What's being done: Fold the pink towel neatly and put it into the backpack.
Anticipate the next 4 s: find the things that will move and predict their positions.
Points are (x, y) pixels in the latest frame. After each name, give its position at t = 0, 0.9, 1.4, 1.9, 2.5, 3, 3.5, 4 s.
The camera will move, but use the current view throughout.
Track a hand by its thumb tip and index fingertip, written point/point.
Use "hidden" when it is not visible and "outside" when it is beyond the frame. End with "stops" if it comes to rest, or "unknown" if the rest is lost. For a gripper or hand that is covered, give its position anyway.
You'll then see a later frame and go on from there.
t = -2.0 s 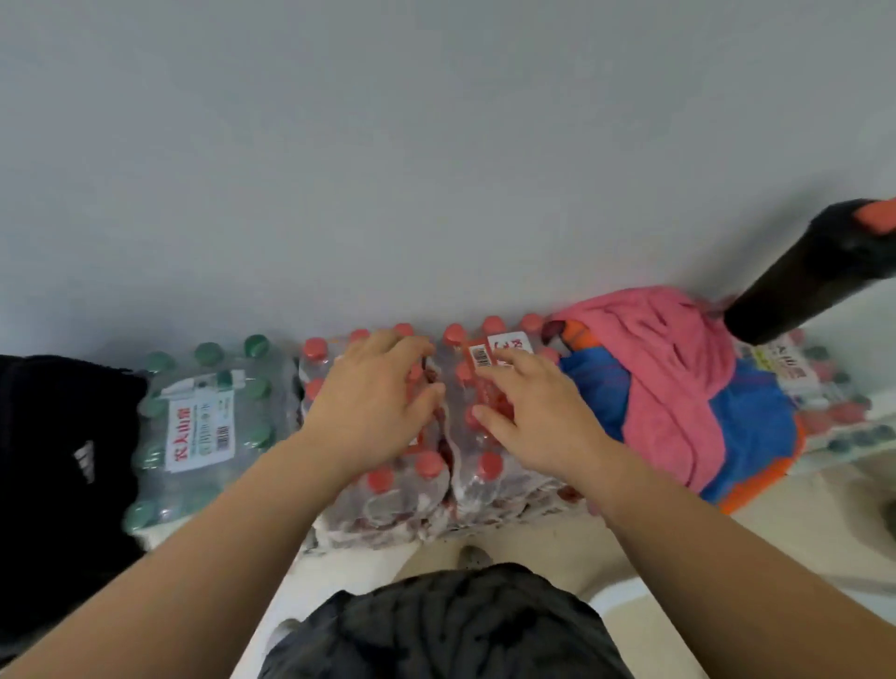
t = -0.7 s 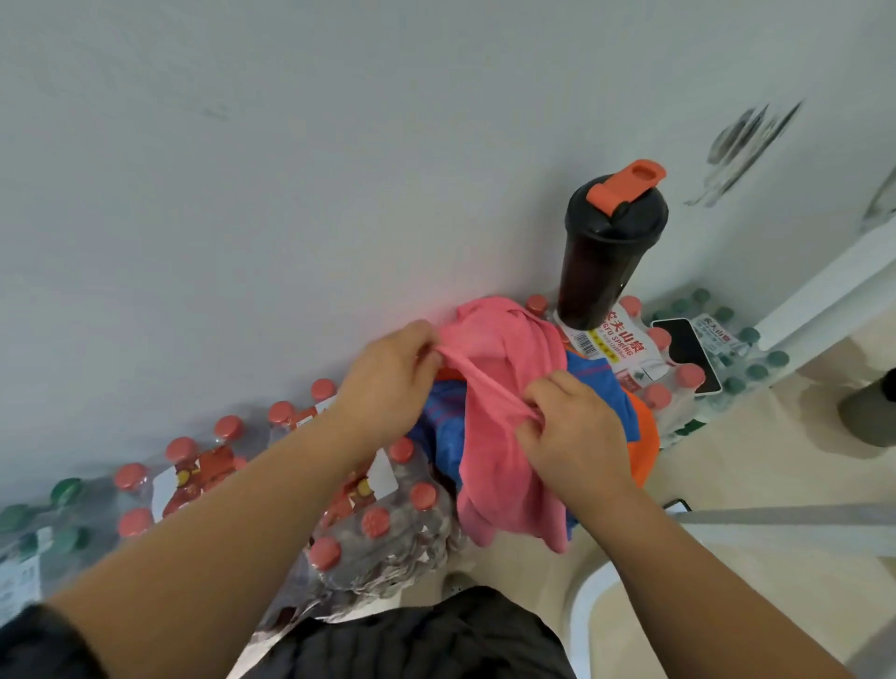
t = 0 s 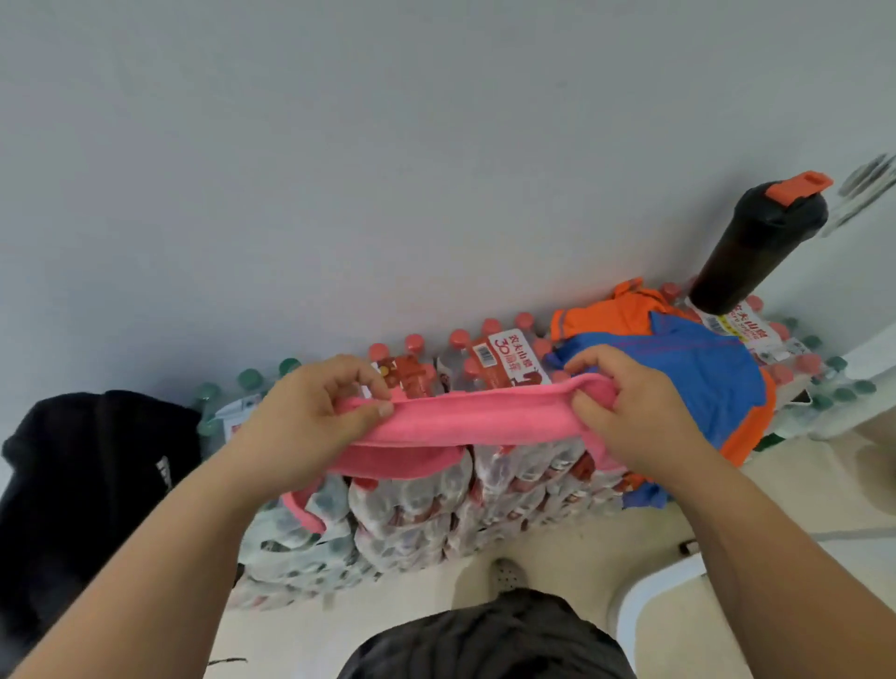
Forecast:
pink towel: (462, 424) (429, 497) (447, 402) (448, 403) (444, 400) (454, 391) (409, 391) (399, 397)
left hand: (392, 404)/(391, 398) (303, 471)/(296, 489) (325, 336)/(311, 323) (441, 400)/(395, 361) (383, 401)/(347, 378) (274, 464)/(262, 455) (263, 402)/(265, 413) (298, 441)/(281, 452)
right hand: (574, 396)/(568, 379) (570, 439)/(566, 453) (545, 290)/(550, 276) (483, 391)/(495, 344) (477, 379)/(479, 338) (387, 453)/(369, 407) (288, 415)/(275, 376) (282, 384)/(279, 366)

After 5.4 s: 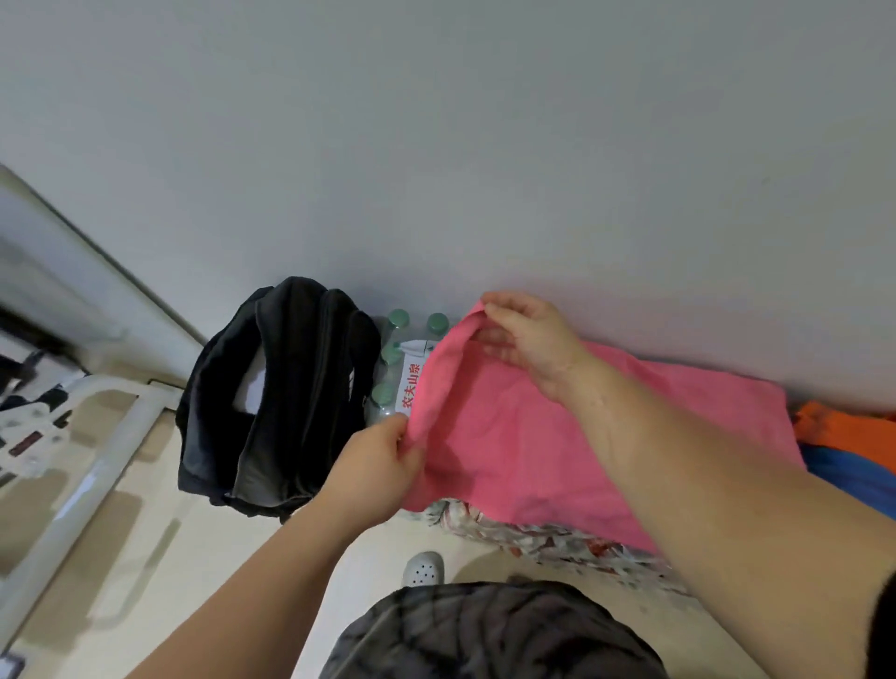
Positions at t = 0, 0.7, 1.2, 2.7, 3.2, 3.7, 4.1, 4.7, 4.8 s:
pink towel: (567, 448) (675, 452) (688, 447) (706, 453) (643, 451) (509, 415) (511, 417) (521, 411) (515, 411)
left hand: (416, 441)/(406, 458) (702, 530)/(710, 514) (722, 533)/(742, 493) (586, 515)/(581, 518) (507, 501)/(532, 495) (375, 486)/(398, 464) (507, 463)/(497, 451) (601, 481)/(606, 447) (561, 446)/(558, 411)
right hand: (483, 308)/(477, 300) (695, 383)/(678, 364) (724, 394)/(703, 346) (574, 418)/(573, 372) (509, 420)/(531, 365) (391, 399)/(402, 347) (568, 382)/(574, 361) (614, 372)/(623, 363) (612, 361)/(624, 363)

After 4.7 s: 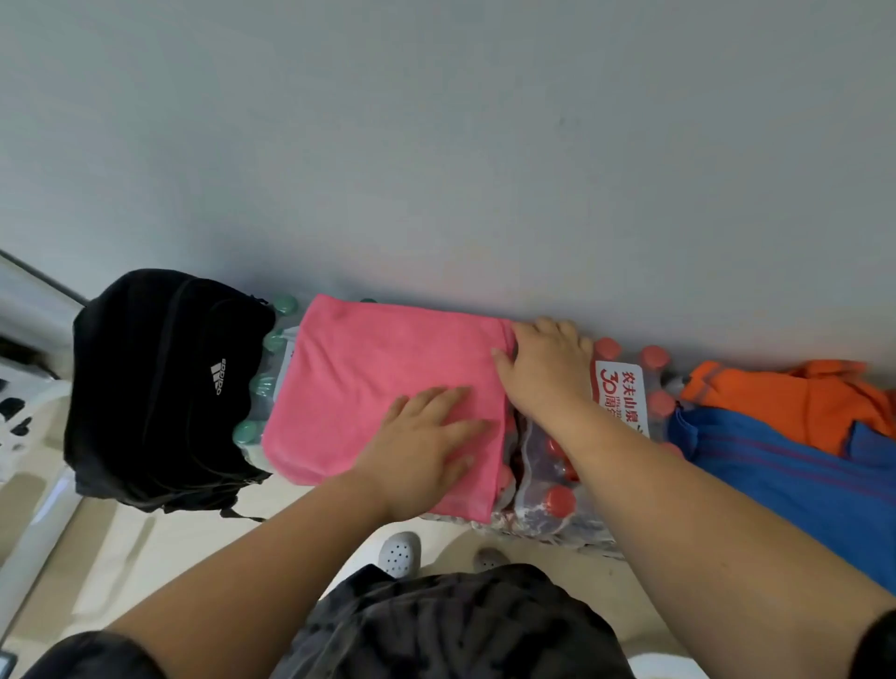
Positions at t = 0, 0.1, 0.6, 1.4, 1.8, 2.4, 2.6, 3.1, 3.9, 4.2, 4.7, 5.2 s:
pink towel: (399, 392) (396, 392) (400, 402) (382, 397) (385, 394) (398, 381) (391, 363) (379, 400) (381, 405) (382, 404) (368, 403) (380, 409)
left hand: (471, 459)/(487, 423) (432, 426)/(441, 390) (324, 313)/(338, 304) (297, 297)/(291, 300) (293, 296)/(287, 289) (302, 266)/(305, 261) (301, 257)/(302, 254) (276, 394)/(271, 408) (338, 389)/(345, 359) (358, 416)/(334, 342) (332, 397)/(317, 345) (314, 411)/(325, 374)
right hand: (498, 345)/(515, 335) (498, 333)/(517, 334) (486, 325)/(495, 327) (489, 339)/(492, 330) (504, 321)/(513, 310) (519, 288)/(513, 285) (516, 296)/(508, 291) (493, 409)/(491, 416) (402, 389)/(428, 342) (401, 420)/(447, 350) (360, 411)/(396, 346) (368, 419)/(395, 357)

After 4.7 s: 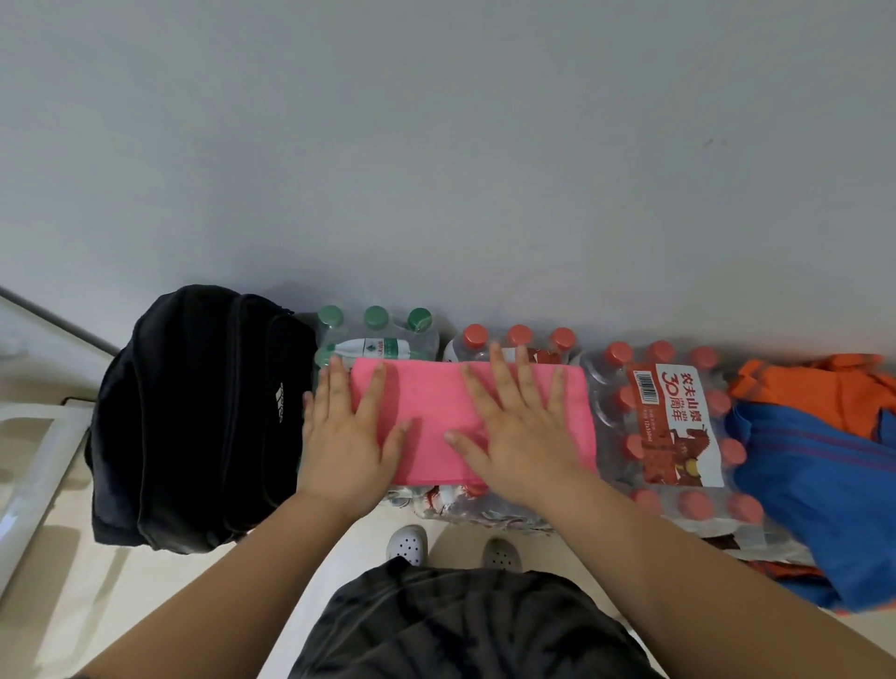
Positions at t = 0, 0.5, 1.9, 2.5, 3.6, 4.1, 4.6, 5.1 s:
pink towel: (448, 420) (457, 425) (534, 415) (517, 415) (518, 426) (521, 416) (525, 375) (530, 395)
left hand: (409, 416)/(380, 361) (384, 431)/(392, 391) (546, 416)/(553, 357) (571, 421)/(552, 360) (489, 433)/(476, 356) (505, 428)/(503, 345) (515, 353)/(498, 339) (520, 429)/(513, 363)
right hand: (447, 430)/(471, 359) (450, 437)/(468, 370) (575, 408)/(564, 372) (586, 420)/(572, 392) (537, 454)/(531, 397) (540, 421)/(541, 329) (546, 367)/(548, 336) (534, 461)/(545, 383)

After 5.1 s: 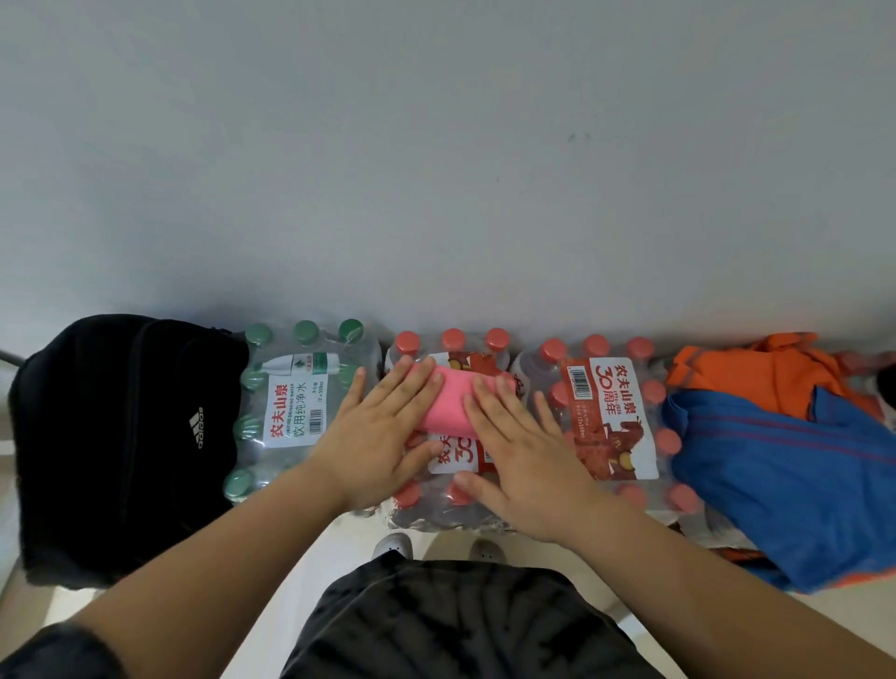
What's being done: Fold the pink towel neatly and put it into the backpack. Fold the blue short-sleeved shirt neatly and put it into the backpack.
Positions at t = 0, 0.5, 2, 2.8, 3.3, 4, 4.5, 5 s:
pink towel: (452, 402) (475, 408) outside (176, 405) (184, 408) outside hidden hidden
black backpack: (123, 448) (123, 448) (123, 448) (53, 462) (8, 465) outside (48, 571) (48, 571)
left hand: (441, 437)/(437, 370) (468, 397)/(462, 348) outside (176, 421)/(180, 367) (182, 417)/(187, 372) outside/(19, 412) (451, 479)/(435, 413) (691, 484)/(678, 423)
right hand: (455, 469)/(469, 388) (483, 408)/(486, 362) outside (118, 425)/(126, 360) (122, 424)/(131, 366) (70, 457)/(105, 397) (502, 497)/(507, 449) (774, 491)/(790, 455)

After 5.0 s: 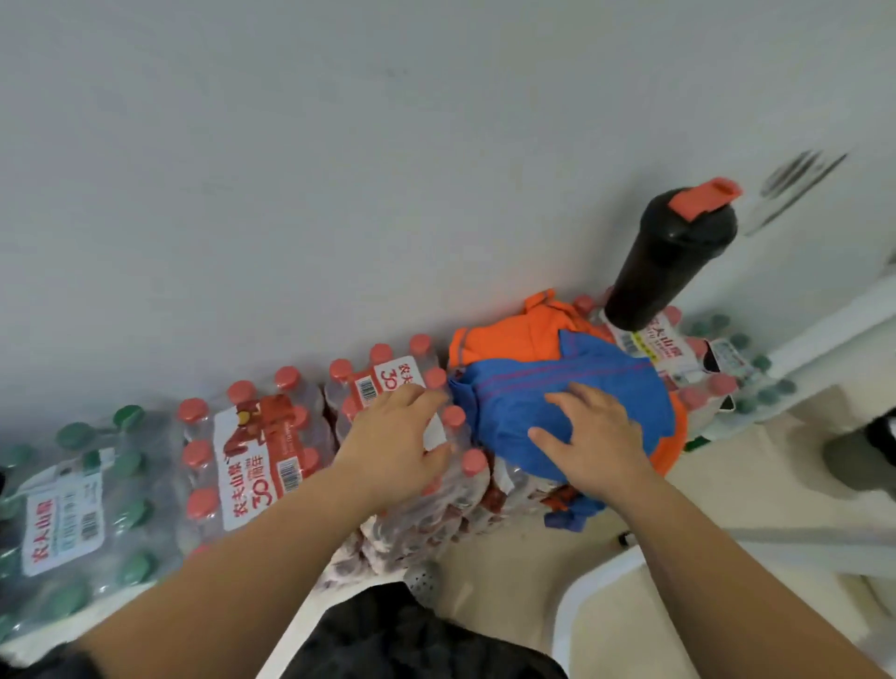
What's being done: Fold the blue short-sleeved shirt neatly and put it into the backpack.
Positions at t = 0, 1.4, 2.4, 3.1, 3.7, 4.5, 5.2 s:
blue short-sleeved shirt: (560, 399) (511, 444) (321, 538) (305, 571) (284, 501) (303, 527) (218, 514)
left hand: (450, 446)/(442, 397) (442, 396)/(473, 389) (56, 571)/(75, 582) (211, 617)/(244, 498) (45, 446)/(48, 461) (111, 529)/(38, 433) (73, 433)/(81, 435)
right hand: (530, 426)/(546, 392) (601, 354)/(597, 356) (352, 513)/(340, 515) (245, 590)/(256, 584) (403, 572)/(415, 570) (324, 527)/(324, 527) (265, 621)/(259, 583)

